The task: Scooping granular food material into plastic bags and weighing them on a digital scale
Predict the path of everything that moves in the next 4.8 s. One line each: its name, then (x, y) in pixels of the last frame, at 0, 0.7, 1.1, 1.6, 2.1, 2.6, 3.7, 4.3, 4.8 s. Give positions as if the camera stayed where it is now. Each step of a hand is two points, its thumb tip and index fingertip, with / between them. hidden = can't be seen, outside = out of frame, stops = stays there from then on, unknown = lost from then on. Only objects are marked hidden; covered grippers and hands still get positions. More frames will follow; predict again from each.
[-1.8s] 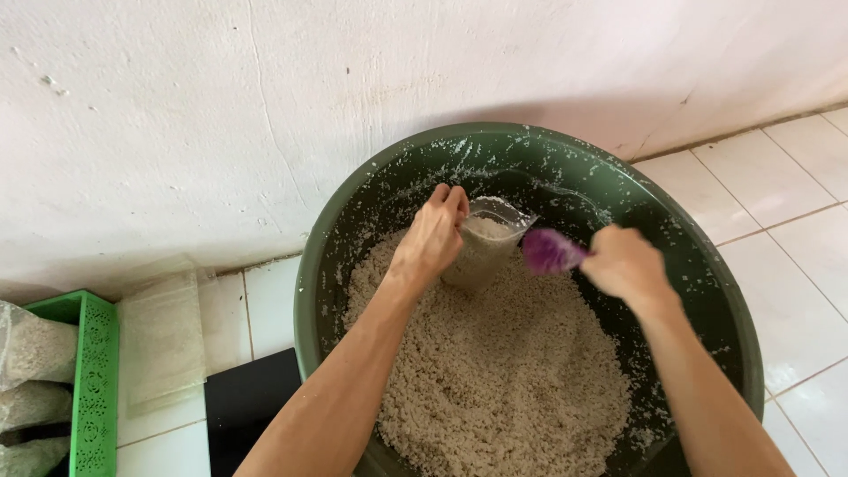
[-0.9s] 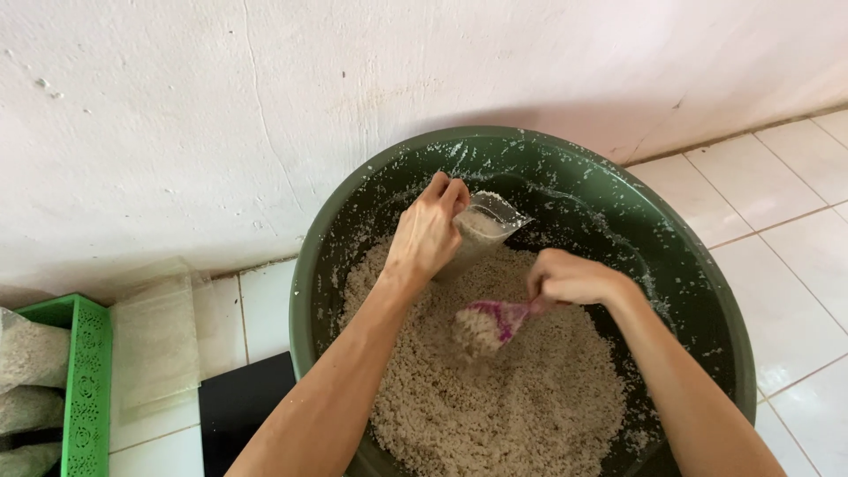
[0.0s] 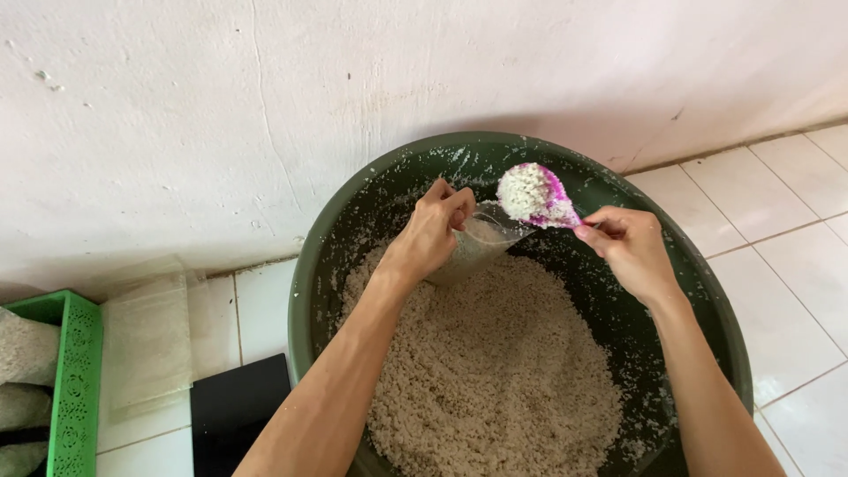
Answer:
clear plastic bag of grains: (477, 244) (473, 246) (478, 237) (472, 239) (481, 242) (470, 257) (481, 246) (482, 265) (485, 274)
purple plastic scoop: (547, 204) (528, 210) (570, 186) (531, 319) stops
left hand: (444, 214)/(463, 221) (444, 208)/(457, 219) (446, 206)/(454, 217) (448, 207)/(456, 215) (449, 207)/(482, 183) (434, 222)/(462, 195) (434, 225)/(470, 204) (445, 235)/(475, 232) (461, 243)/(486, 238)
right hand: (578, 233)/(578, 232) (564, 230)/(568, 229) (596, 213)/(609, 217) (520, 239)/(517, 230) (527, 230)/(524, 240) (517, 248)/(519, 259) (533, 242)/(530, 249) (550, 251)/(528, 243) (511, 254)/(499, 256)

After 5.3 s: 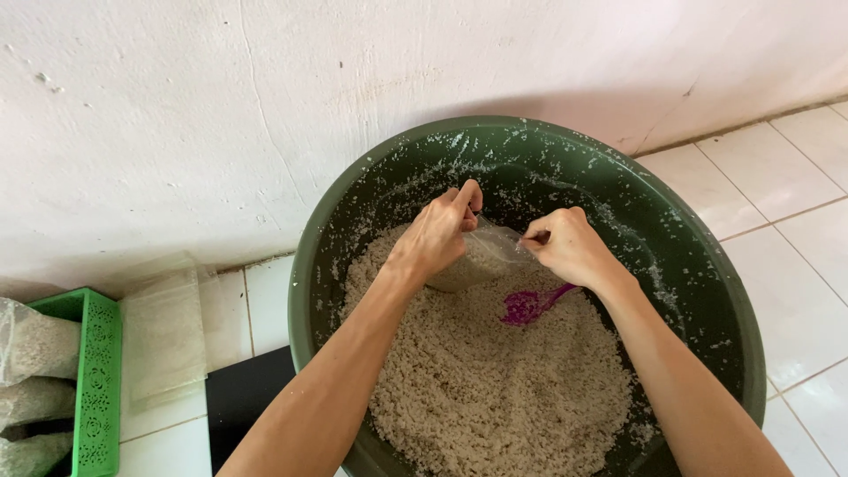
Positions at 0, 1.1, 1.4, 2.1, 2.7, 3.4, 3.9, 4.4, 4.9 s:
clear plastic bag of grains: (480, 256) (481, 253) (481, 252) (477, 251) (479, 251) (502, 217) (489, 248) (515, 223) (535, 216)
left hand: (456, 226)/(476, 209) (444, 222)/(472, 210) (444, 222)/(474, 211) (441, 225)/(468, 206) (442, 225)/(469, 207) (463, 191)/(483, 178) (450, 223)/(486, 203) (465, 189)/(469, 165) (542, 285)/(522, 205)
right hand: (530, 244)/(524, 251) (552, 241)/(557, 249) (531, 235)/(529, 231) (526, 249)/(522, 255) (556, 255)/(558, 269) (552, 196)/(555, 209) (537, 262)/(516, 257) (546, 203)/(553, 219) (576, 188)/(589, 206)

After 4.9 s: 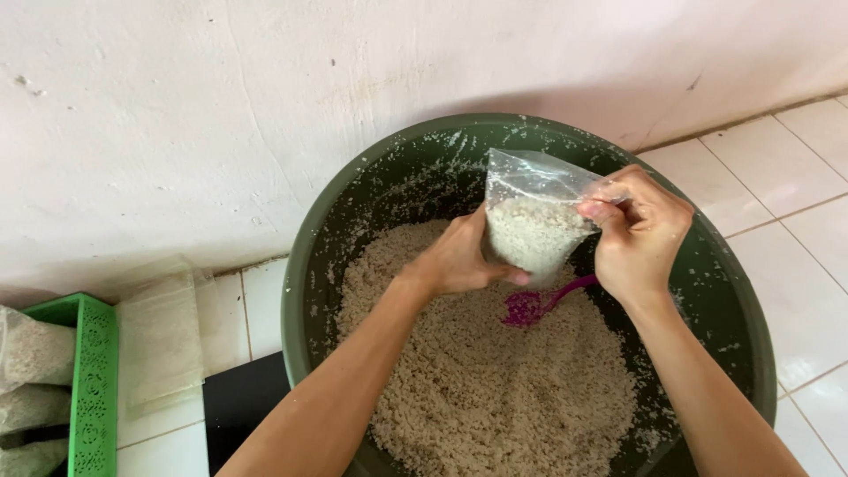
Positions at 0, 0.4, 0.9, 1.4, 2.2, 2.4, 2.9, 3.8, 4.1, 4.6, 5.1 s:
clear plastic bag of grains: (535, 217) (566, 213) (556, 197) (532, 187) (601, 163) (621, 173) (612, 166) (637, 163) (636, 158) (570, 168) (531, 179)
left hand: (542, 287)/(523, 206) (559, 285)/(538, 184) (527, 204)/(511, 174) (464, 169)/(483, 158) (556, 249)/(536, 159) (552, 247)/(525, 171) (485, 227)/(495, 162) (514, 250)/(535, 225) (517, 254)/(510, 274) (540, 253)/(498, 146) (519, 244)/(480, 164)
right hand: (578, 189)/(590, 207) (639, 188)/(643, 192) (588, 193)/(596, 164) (511, 251)/(523, 192) (535, 201)/(553, 174) (557, 191)/(589, 186) (577, 184)/(614, 176) (602, 192)/(636, 194) (583, 178)/(620, 178) (518, 220)/(550, 175) (515, 244)/(563, 138)

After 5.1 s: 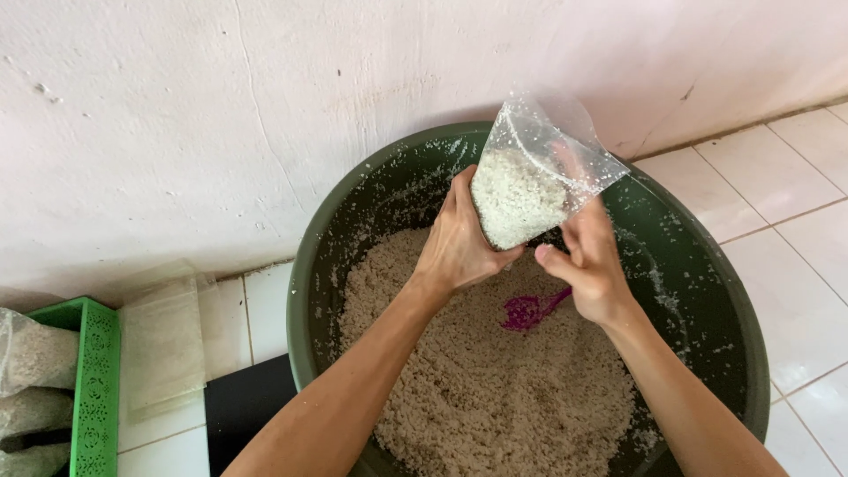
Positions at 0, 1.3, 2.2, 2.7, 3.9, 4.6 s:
clear plastic bag of grains: (530, 183) (491, 184) (493, 197) (531, 236) (498, 192) (565, 170)
left hand: (519, 247)/(480, 169) (511, 245)/(461, 174) (507, 261)/(463, 205) (530, 308)/(508, 236) (502, 271)/(464, 193) (469, 225)/(453, 248)
right hand: (516, 246)/(561, 143) (522, 269)/(540, 294) (529, 278)/(522, 242) (534, 266)/(544, 195) (456, 250)/(493, 198) (543, 211)/(559, 179)

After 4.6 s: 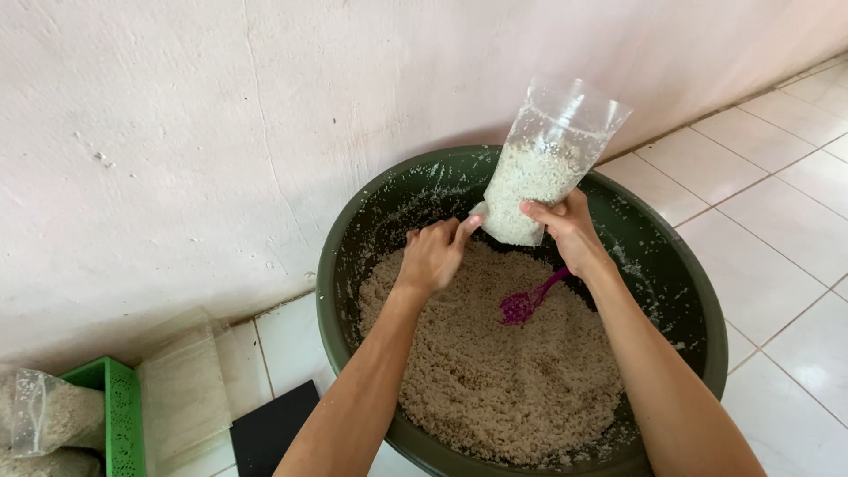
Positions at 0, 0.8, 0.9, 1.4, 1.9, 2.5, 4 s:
clear plastic bag of grains: (541, 170) (482, 222) (494, 213) (540, 173) (539, 160) (452, 180) (457, 178)
left hand: (474, 222)/(461, 247) (445, 194)/(461, 166) (455, 197)/(470, 184) (502, 222)/(501, 224) (508, 258)/(468, 189) (484, 222)/(432, 186) (492, 213)/(429, 190)
right hand: (529, 207)/(537, 181) (500, 259)/(501, 225) (493, 256)/(494, 212) (532, 207)/(533, 185) (509, 203)/(535, 166) (475, 209)/(491, 183) (514, 266)/(504, 244)

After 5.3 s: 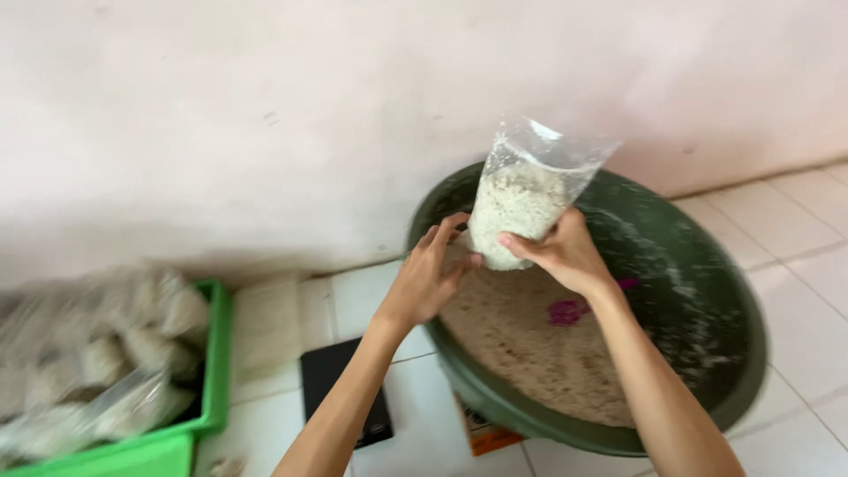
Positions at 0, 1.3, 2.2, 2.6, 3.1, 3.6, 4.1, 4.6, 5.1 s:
clear plastic bag of grains: (527, 199) (328, 381) (299, 388) (299, 388) (301, 386) (314, 383) (319, 383) (324, 384) (327, 383)
left hand: (478, 261)/(469, 217) (321, 423)/(310, 401) (321, 410)/(299, 395) (321, 411)/(293, 390) (321, 414)/(296, 390) (328, 415)/(306, 387) (329, 415)/(310, 397) (332, 417)/(313, 395) (342, 422)/(310, 388)
right hand: (504, 241)/(516, 202) (332, 417)/(331, 379) (372, 425)/(375, 380) (374, 418)/(378, 383) (381, 424)/(365, 388) (366, 429)/(350, 381) (367, 428)/(355, 383) stops

